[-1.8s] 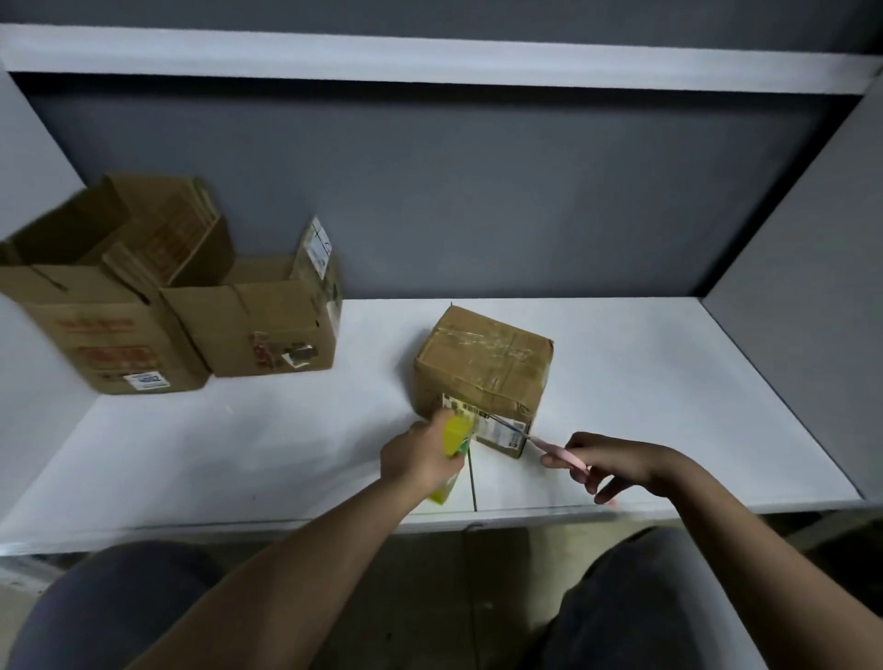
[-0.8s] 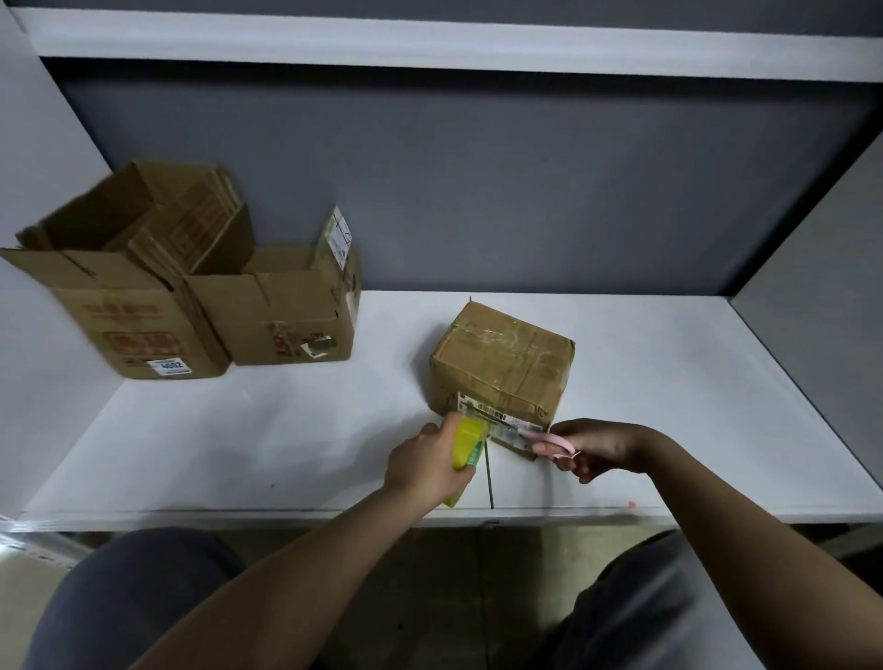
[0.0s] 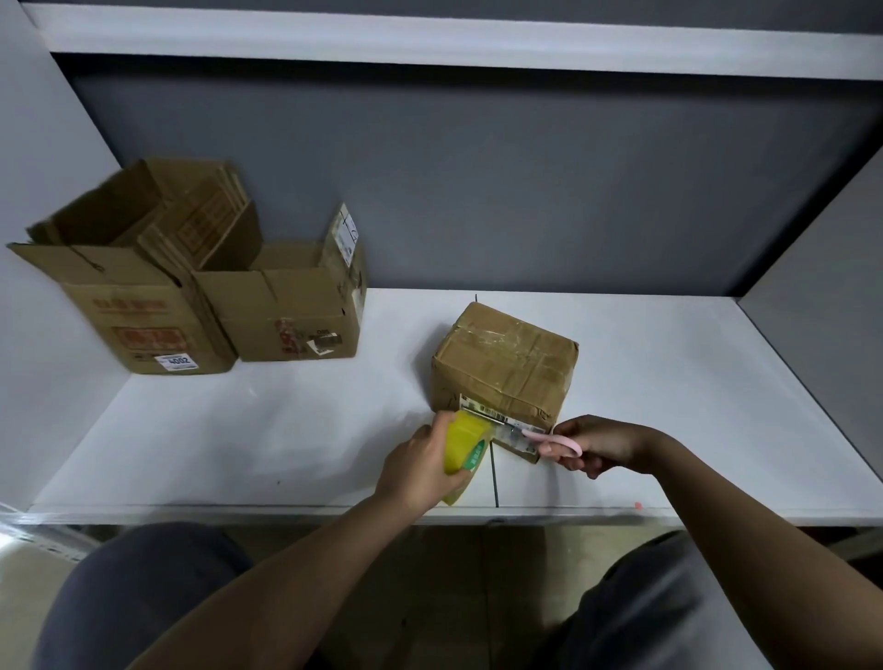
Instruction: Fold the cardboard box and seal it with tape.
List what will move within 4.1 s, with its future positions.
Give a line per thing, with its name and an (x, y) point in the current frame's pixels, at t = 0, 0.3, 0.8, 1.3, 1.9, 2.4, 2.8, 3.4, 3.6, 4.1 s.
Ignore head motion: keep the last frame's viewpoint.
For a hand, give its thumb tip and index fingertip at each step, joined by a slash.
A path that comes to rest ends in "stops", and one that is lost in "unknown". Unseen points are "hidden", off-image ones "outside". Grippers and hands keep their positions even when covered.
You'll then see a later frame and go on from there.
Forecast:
pink-handled scissors: (528, 434) (526, 431) (528, 421) (527, 436) (581, 405) (708, 397) (702, 429) (688, 433) stops
yellow tape roll: (464, 453) (463, 452) (459, 451) (435, 460) (440, 398) (628, 358) (617, 399) (613, 416) (615, 421) (628, 422)
left hand: (474, 463)/(455, 406) (474, 461)/(454, 409) (466, 467)/(451, 411) (448, 474)/(429, 416) (452, 428)/(439, 362) (605, 417)/(622, 366) (638, 437)/(655, 398) (615, 476)/(630, 439) (630, 457)/(647, 437) (623, 447)/(640, 435)
right hand: (533, 446)/(557, 463) (532, 442)/(548, 459) (532, 430)/(540, 445) (524, 443)/(554, 463) (591, 432)/(595, 449) (704, 388)/(724, 415) (703, 425)/(724, 458) (693, 434)/(715, 458) (696, 443)/(714, 456) (694, 439)/(716, 448)

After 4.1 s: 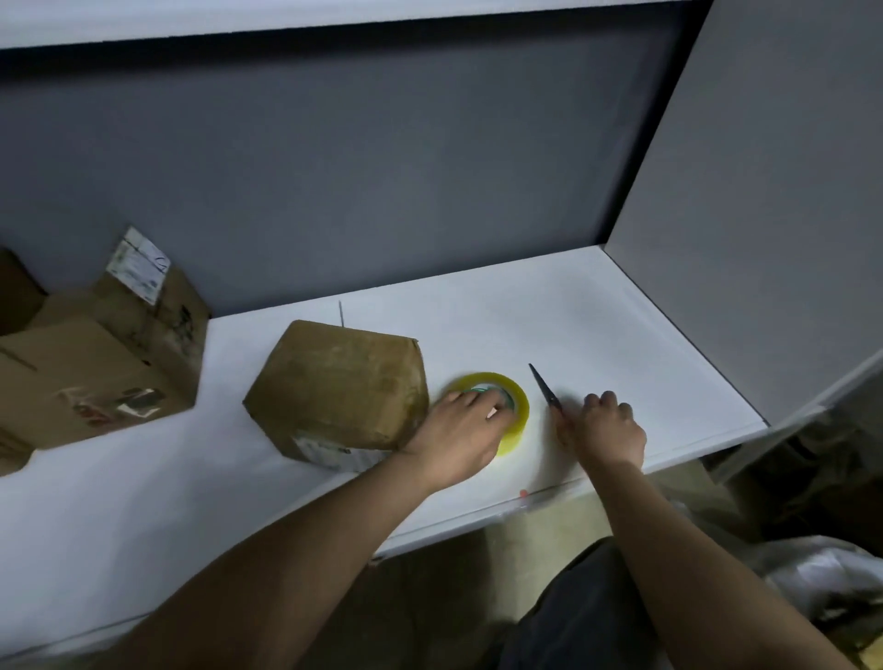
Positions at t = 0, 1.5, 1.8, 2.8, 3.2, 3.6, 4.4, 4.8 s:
small closed cardboard box: (339, 394) (338, 406) (347, 421) (342, 440) (353, 430) (345, 426) (447, 280) (530, 277)
left hand: (484, 442)/(500, 424) (289, 454)/(283, 422) (314, 411)/(308, 359) (249, 416)/(171, 400) (257, 404)/(267, 421) (265, 439)/(240, 426) (396, 284)/(378, 284) (510, 257)/(493, 257)
right hand: (565, 407)/(589, 409) (317, 470)/(321, 405) (320, 389)/(345, 336) (321, 373)/(357, 383) (335, 381)/(330, 406) (316, 426)/(333, 407) (466, 259)/(482, 276) (561, 235)/(571, 251)

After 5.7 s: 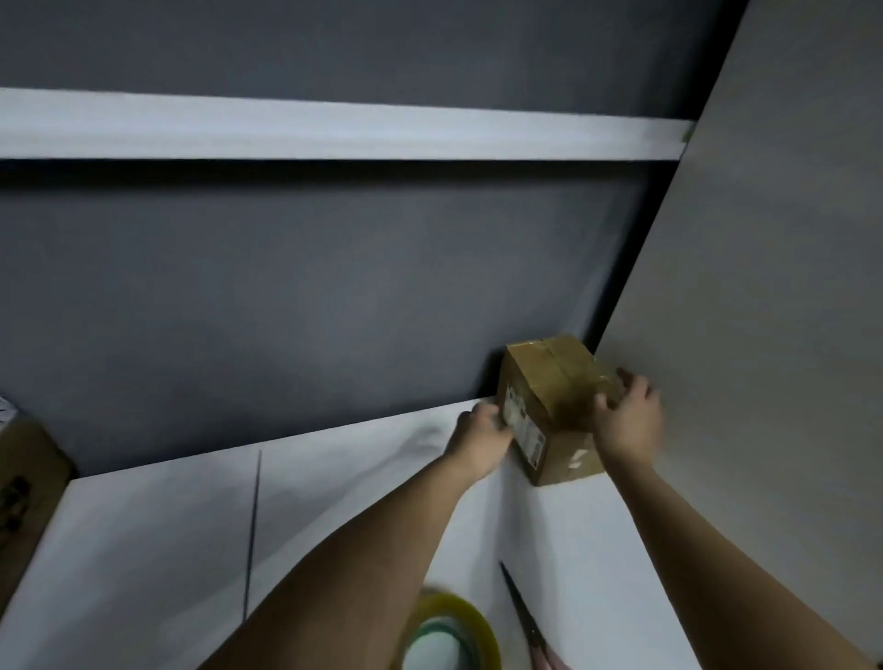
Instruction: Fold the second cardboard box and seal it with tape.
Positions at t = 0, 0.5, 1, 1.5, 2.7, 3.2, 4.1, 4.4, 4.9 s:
medium open cardboard box: (25, 497) (25, 497) outside outside outside outside outside outside outside
left hand: (509, 422)/(499, 407) outside outside outside outside outside outside outside outside
right hand: (598, 392)/(622, 376) (171, 466)/(184, 451) outside outside outside outside outside outside outside

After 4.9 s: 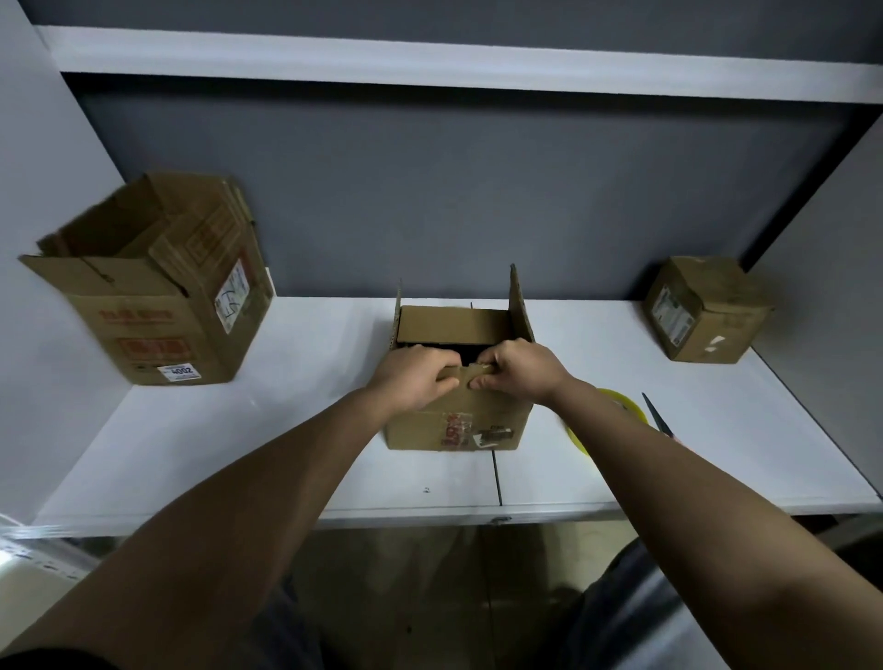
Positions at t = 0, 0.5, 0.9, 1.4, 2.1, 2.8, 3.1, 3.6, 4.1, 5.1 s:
yellow tape roll: (607, 419) (607, 419) (607, 419) (607, 419) (607, 419) (607, 419) (607, 419) (603, 421) (618, 407) (580, 412)
left hand: (458, 372)/(459, 367) (455, 370)/(456, 367) (450, 366)/(445, 362) (449, 366)/(441, 351) (453, 357)/(447, 353) (472, 349)/(472, 338) (584, 337)/(584, 327) (626, 447)/(614, 423) (645, 425)/(633, 424) (616, 435)/(609, 408)
right hand: (467, 380)/(473, 377) (463, 378)/(469, 374) (458, 367)/(462, 359) (454, 374)/(454, 357) (462, 357)/(464, 356) (508, 349)/(500, 336) (606, 353)/(595, 354) (686, 409)/(673, 408) (671, 399)/(674, 384) (620, 369)/(622, 377)

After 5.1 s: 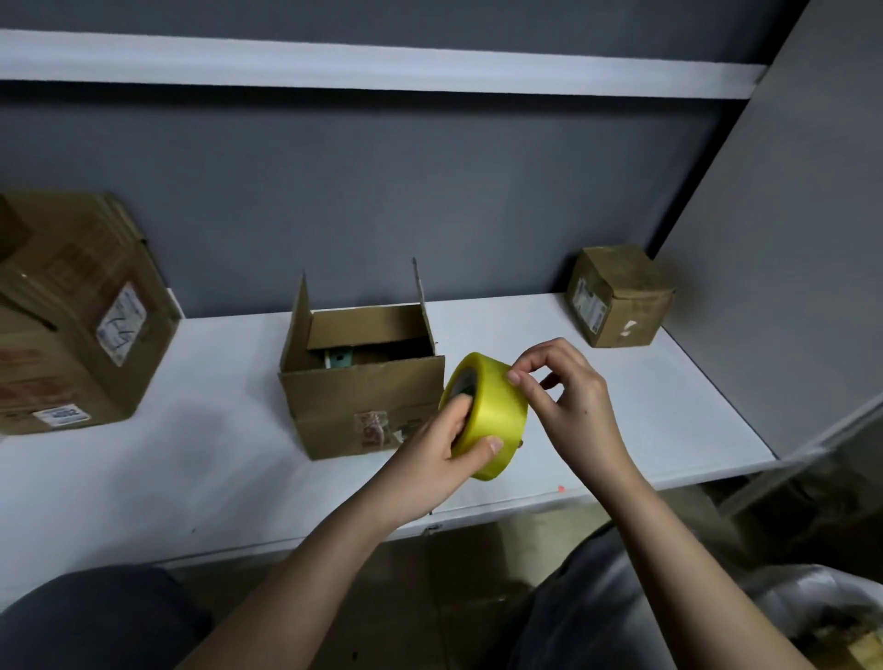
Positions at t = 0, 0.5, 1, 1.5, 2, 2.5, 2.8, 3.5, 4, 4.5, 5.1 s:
yellow tape roll: (484, 414) (444, 451) (401, 456) (387, 447) (367, 495) (346, 493) (342, 502) (379, 501) (381, 499) (377, 488) (379, 488)
left hand: (507, 436)/(504, 409) (457, 429)/(460, 431) (409, 434)/(413, 437) (395, 427)/(383, 441) (377, 441)/(390, 455) (366, 461)/(356, 471) (350, 440)/(356, 461) (374, 435)/(384, 462) (373, 433)/(382, 461) (374, 423)/(386, 450) (380, 418)/(386, 445)
right hand: (511, 368)/(515, 376) (479, 388)/(480, 396) (425, 397)/(416, 390) (431, 378)/(421, 381) (395, 358)/(397, 366) (396, 351)/(394, 359) (357, 328)/(356, 340) (353, 330)/(355, 334) (355, 344)/(358, 347) (357, 363)/(358, 367) (358, 365)/(356, 363)

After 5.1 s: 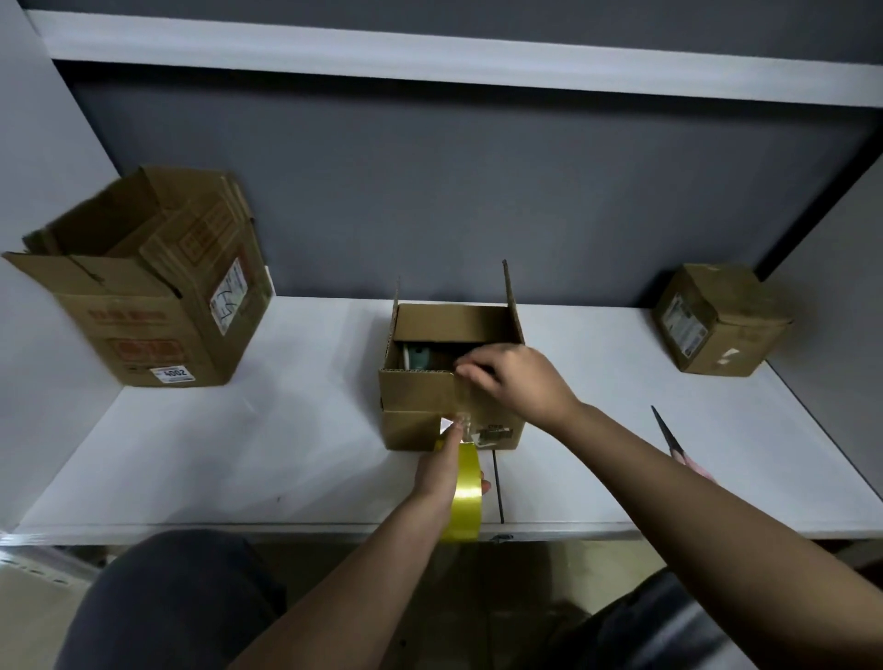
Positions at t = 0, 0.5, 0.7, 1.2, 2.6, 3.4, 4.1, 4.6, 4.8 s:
pink-handled scissors: (680, 455) (680, 455) (680, 455) (680, 455) (680, 455) (680, 455) (680, 455) (680, 455) outside
yellow tape roll: (461, 490) (458, 493) (460, 487) (466, 476) (463, 466) stops
left hand: (467, 420)/(467, 447) (462, 422)/(467, 452) (463, 420)/(469, 447) (466, 401)/(471, 429) (453, 373)/(455, 346) (462, 368)/(448, 374) (476, 380)/(449, 362) (615, 405)/(610, 382) (625, 413)/(620, 391)
right hand: (458, 366)/(454, 363) (461, 382)/(459, 372) (460, 371)/(459, 368) (455, 379)/(459, 365) (471, 383)/(470, 367) (474, 379)/(474, 367) (587, 390)/(577, 383) (697, 457)/(689, 447) (696, 449)/(709, 458)

